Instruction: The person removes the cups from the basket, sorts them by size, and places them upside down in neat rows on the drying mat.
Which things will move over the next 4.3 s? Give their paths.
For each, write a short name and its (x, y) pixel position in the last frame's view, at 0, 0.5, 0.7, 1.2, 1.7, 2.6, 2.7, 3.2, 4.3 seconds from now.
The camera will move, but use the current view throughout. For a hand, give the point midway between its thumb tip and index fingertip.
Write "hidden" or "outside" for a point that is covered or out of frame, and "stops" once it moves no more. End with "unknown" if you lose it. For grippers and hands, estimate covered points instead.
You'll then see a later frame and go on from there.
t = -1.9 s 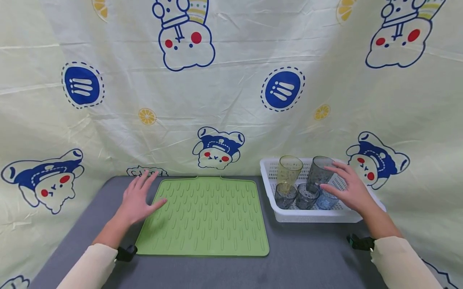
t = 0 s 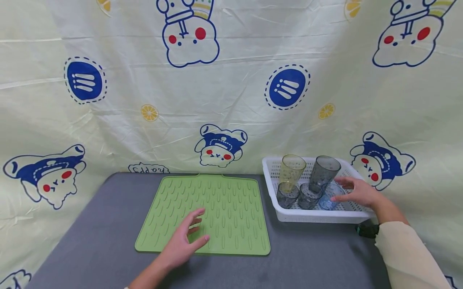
small blue glass: (330, 197) (330, 197) (330, 197) (330, 197) (331, 196) (338, 193) (338, 194) (336, 192) (316, 193)
left hand: (216, 220) (220, 221) (222, 222) (229, 221) (230, 220) (240, 212) (240, 211) (244, 209) (254, 204)
right hand: (338, 188) (337, 190) (337, 190) (337, 193) (338, 192) (342, 188) (342, 188) (339, 187) (318, 191)

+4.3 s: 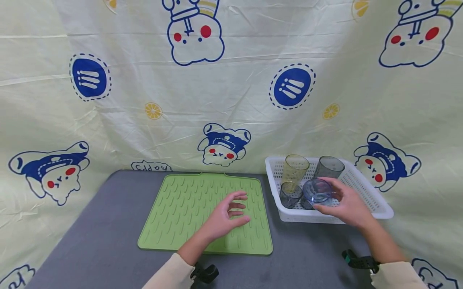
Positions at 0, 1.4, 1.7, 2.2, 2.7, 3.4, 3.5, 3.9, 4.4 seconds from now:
small blue glass: (319, 193) (286, 198) (282, 199) (280, 201) (277, 202) (267, 202) (266, 203) (262, 204) (251, 205)
left hand: (257, 203) (272, 199) (275, 199) (277, 198) (276, 199) (267, 200) (265, 200) (261, 202) (248, 204)
right hand: (321, 192) (288, 198) (285, 200) (282, 201) (280, 201) (279, 199) (279, 200) (275, 202) (264, 201)

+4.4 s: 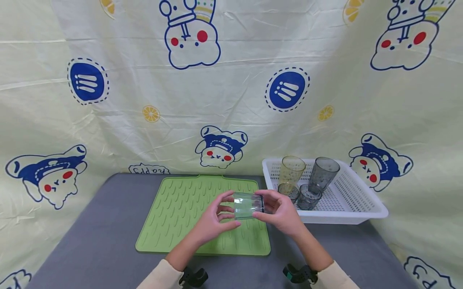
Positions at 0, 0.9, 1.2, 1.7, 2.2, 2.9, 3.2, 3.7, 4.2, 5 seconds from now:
small blue glass: (248, 206) (232, 202) (227, 200) (221, 196) (217, 193) (208, 188) (201, 187) (194, 188) (189, 188) (180, 189)
left hand: (245, 205) (211, 215) (197, 219) (172, 224) (162, 228) stops
right hand: (261, 202) (243, 199) (239, 197) (233, 192) (228, 189) (218, 183) (211, 182) (205, 182) (199, 182) (190, 183)

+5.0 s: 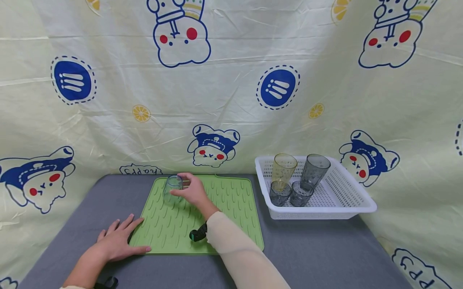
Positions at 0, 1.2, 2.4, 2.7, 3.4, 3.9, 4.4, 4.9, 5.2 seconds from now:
right hand: (183, 182) (179, 183) (187, 187) (198, 189) (225, 200) (246, 206) (277, 197) (303, 180) (310, 176)

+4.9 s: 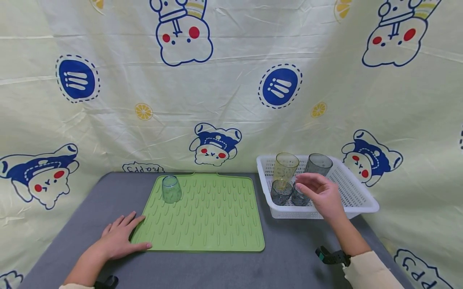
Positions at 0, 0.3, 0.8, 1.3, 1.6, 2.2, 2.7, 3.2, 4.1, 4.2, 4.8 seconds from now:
small dark gray glass: (301, 194) (301, 194) (301, 194) (301, 194) (301, 194) (301, 194) (303, 193) (304, 191) (304, 186) (303, 186) (290, 186)
left hand: (158, 228) (158, 228) (162, 226) (178, 221) (189, 218) (209, 213) (221, 209) (231, 206) (240, 199) (241, 199) (249, 197)
right hand: (304, 179) (312, 176) (312, 179) (309, 182) (309, 184) (307, 187) (307, 189) (307, 187) (306, 181) (306, 180) (294, 183)

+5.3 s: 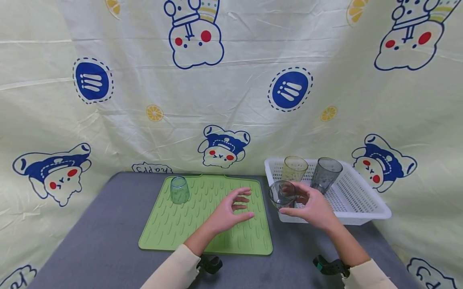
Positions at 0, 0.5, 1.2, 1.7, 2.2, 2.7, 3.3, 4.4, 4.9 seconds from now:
small dark gray glass: (285, 194) (273, 198) (265, 202) (262, 203) (260, 204) (255, 206) (251, 204) (236, 192) (232, 189)
left hand: (261, 199) (265, 198) (267, 199) (265, 199) (258, 201) (253, 204) (243, 201) (202, 215) (182, 224)
right hand: (289, 196) (278, 199) (269, 203) (267, 202) (270, 201) (267, 204) (263, 201) (248, 189) (244, 184)

